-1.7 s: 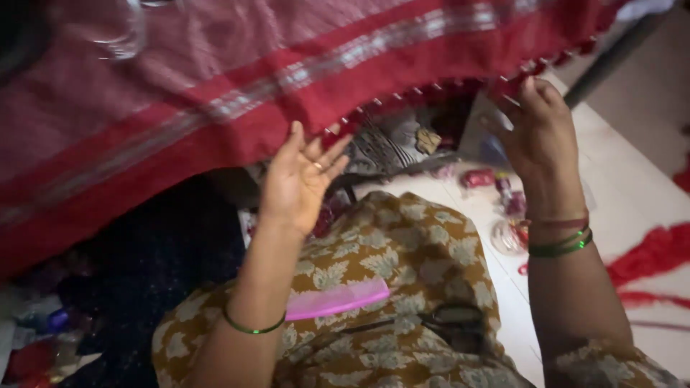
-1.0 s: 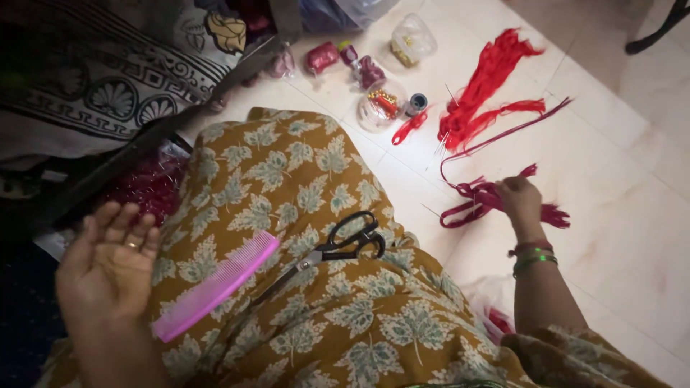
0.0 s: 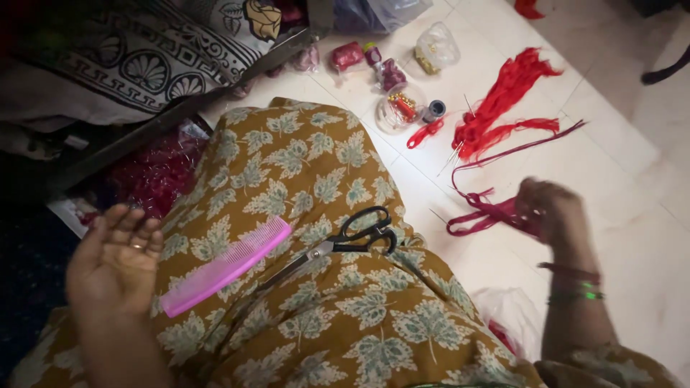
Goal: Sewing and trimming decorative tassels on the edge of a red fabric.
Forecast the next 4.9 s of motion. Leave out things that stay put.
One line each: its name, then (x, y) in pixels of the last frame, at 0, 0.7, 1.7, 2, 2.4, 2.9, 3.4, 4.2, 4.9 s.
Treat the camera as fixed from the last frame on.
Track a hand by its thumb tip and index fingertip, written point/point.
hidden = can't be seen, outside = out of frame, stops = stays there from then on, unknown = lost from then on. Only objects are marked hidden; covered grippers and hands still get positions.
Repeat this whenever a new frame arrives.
pink comb: (227, 266) (227, 266) (227, 266) (227, 266) (227, 266) (227, 266) (227, 266) (386, 82) (412, 92)
maroon thread bundle: (522, 216) (181, 235) outside outside outside outside outside outside (313, 147)
left hand: (97, 219)/(121, 211) (238, 239)/(235, 233) (79, 243)/(72, 222) outside outside (177, 224)/(184, 190) (14, 274)/(1, 239) outside (272, 199)/(281, 190)
right hand: (533, 192)/(528, 186) (193, 180)/(189, 180) outside outside outside unknown

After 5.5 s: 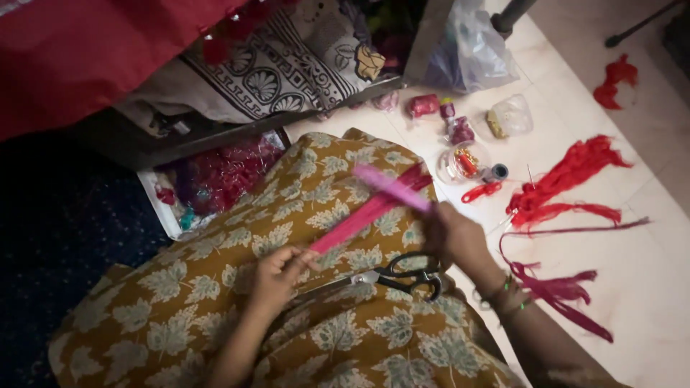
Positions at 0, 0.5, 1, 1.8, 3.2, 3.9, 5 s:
pink comb: (397, 191) (410, 169) (446, 154) (449, 164) (260, 321) stops
maroon thread bundle: (364, 213) (363, 221) (353, 221) (286, 241) (272, 161) (258, 169) (208, 184)
red fabric with silver stripes: (86, 48) (86, 48) (86, 48) (86, 48) (133, 5) (87, 13) (44, 11)
left hand: (310, 258)/(316, 258) (312, 265)/(319, 265) (287, 270)/(294, 269) (202, 246)/(208, 241) (232, 129)/(240, 116) (222, 154)/(235, 154) (199, 126)/(231, 137)
right hand: (444, 207)/(440, 206) (444, 205)/(449, 195) (445, 206)/(450, 196) (463, 207)/(460, 202) (322, 155)/(312, 143) (280, 138)/(263, 141) (203, 135)/(193, 111)

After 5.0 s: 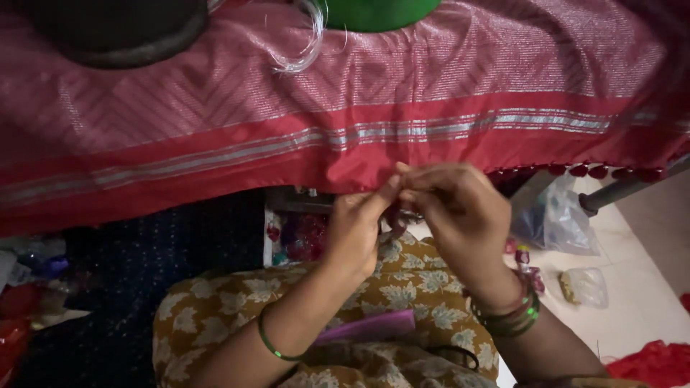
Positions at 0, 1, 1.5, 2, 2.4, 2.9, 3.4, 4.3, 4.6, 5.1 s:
pink comb: (364, 327) (364, 327) (364, 327) (364, 327) (364, 327) (364, 327) (363, 319) (486, 222) (476, 225) (469, 276)
maroon thread bundle: (395, 216) (400, 183) (515, 110) (476, 272) (382, 221) (393, 205) (409, 215) (398, 218) (390, 213) (394, 229)
red fabric with silver stripes: (361, 113) (354, 111) (356, 113) (367, 123) (339, 112) (350, 116) (356, 115) stops
left hand: (393, 182)/(405, 193) (392, 174)/(405, 176) (390, 174)/(406, 176) (396, 204)/(399, 193) (386, 195)/(399, 200) (386, 197)/(385, 195) (416, 181)/(412, 181) (405, 184)/(414, 194) stops
right hand: (419, 189)/(425, 177) (457, 124)/(469, 119) unknown

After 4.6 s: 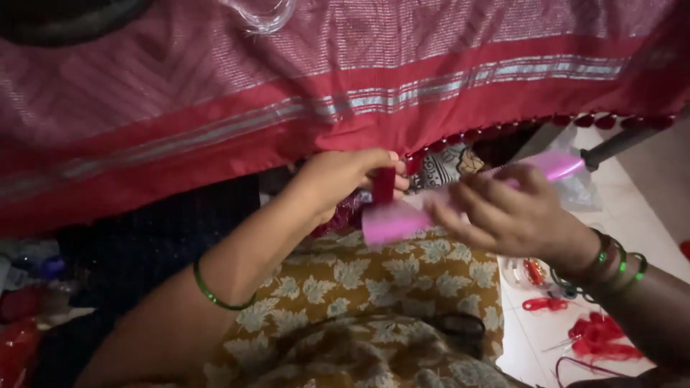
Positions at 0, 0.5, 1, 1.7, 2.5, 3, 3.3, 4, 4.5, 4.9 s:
pink comb: (472, 197) (467, 251) (383, 270) stops
maroon thread bundle: (383, 189) (387, 205) (393, 194) (396, 194) (392, 207) (399, 193) (403, 185) (400, 176) stops
red fabric with silver stripes: (345, 81) (345, 86) (382, 72) (353, 74) (331, 64) stops
thin silver thread strand: hidden hidden hidden hidden hidden hidden hidden (385, 208) (373, 241) (377, 216)
left hand: (391, 156)/(402, 168) (394, 156)/(405, 169) (404, 156)/(412, 165) (401, 191)/(397, 193) (408, 167)/(414, 163) (402, 165)/(405, 177) (404, 161)/(418, 164) (391, 159)/(404, 161) (393, 168)/(405, 164) (393, 159)/(407, 162)
right hand: (444, 198)/(435, 184) (437, 259)/(430, 253) (447, 156)/(431, 154) (398, 154)/(392, 171) (402, 62)/(416, 61) (401, 121)/(403, 120) (421, 206)/(421, 200) (477, 202)/(473, 192) (402, 224)/(383, 176) (416, 234)/(417, 177)

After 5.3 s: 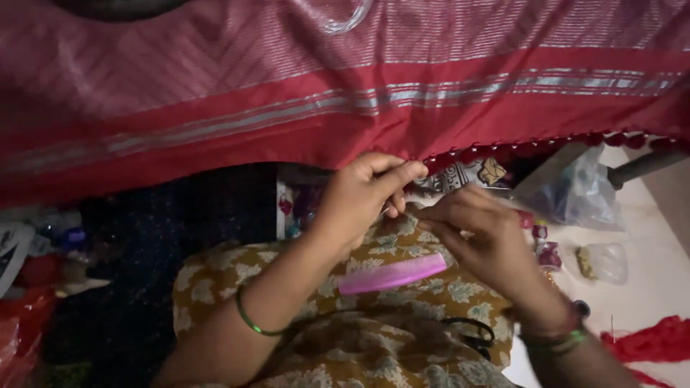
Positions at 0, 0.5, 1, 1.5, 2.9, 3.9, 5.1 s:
maroon thread bundle: (412, 191) (386, 203) (383, 209) (381, 216) hidden (403, 183) (414, 194)
thin silver thread strand: (403, 210) (400, 165) (405, 167) (410, 168) hidden (410, 173) (417, 170)
left hand: (415, 171)/(420, 173) (410, 174)/(414, 171) (380, 167)/(381, 160) (395, 174)/(395, 166) (395, 182)/(396, 175) (418, 184)/(407, 178) (414, 180)/(411, 180)
right hand: (429, 222)/(427, 210) (414, 154)/(401, 143) (393, 131)/(393, 123) (432, 176)/(424, 163) (407, 162)/(395, 154) (425, 174)/(419, 173) (432, 185)/(424, 163)

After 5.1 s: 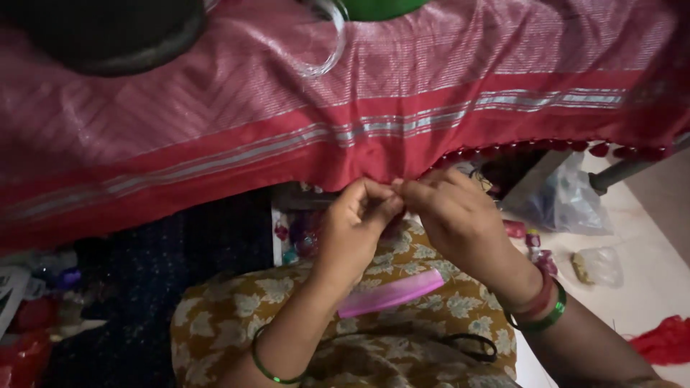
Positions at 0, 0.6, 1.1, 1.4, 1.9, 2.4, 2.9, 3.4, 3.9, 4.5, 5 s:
maroon thread bundle: (392, 221) (382, 217) (399, 202) (383, 224) (383, 224) (383, 224) (383, 224) (383, 224) (383, 224) (383, 224) (393, 230)
thin silver thread strand: (398, 192) (408, 205) (408, 215) (398, 195) (390, 194) (407, 200) (380, 194) (394, 199) (401, 200) (394, 199) (385, 191)
left hand: (397, 201)/(394, 200) (394, 216)/(394, 210) (402, 228)/(396, 215) (377, 199)/(383, 186) (377, 188)/(369, 193) (399, 205)/(395, 195) (378, 200)/(377, 202) (386, 201)/(383, 200) (396, 204)/(392, 201) (371, 188)/(370, 191) (381, 206)/(376, 205)
right hand: (413, 206)/(402, 186) (416, 197)/(413, 189) (409, 205)/(410, 199) (411, 205)/(414, 193) (426, 200)/(403, 189) (418, 216)/(407, 202) (393, 200)/(393, 180) (410, 202)/(406, 193) (411, 213)/(414, 194) (421, 199)/(431, 201) (439, 327)/(426, 313)

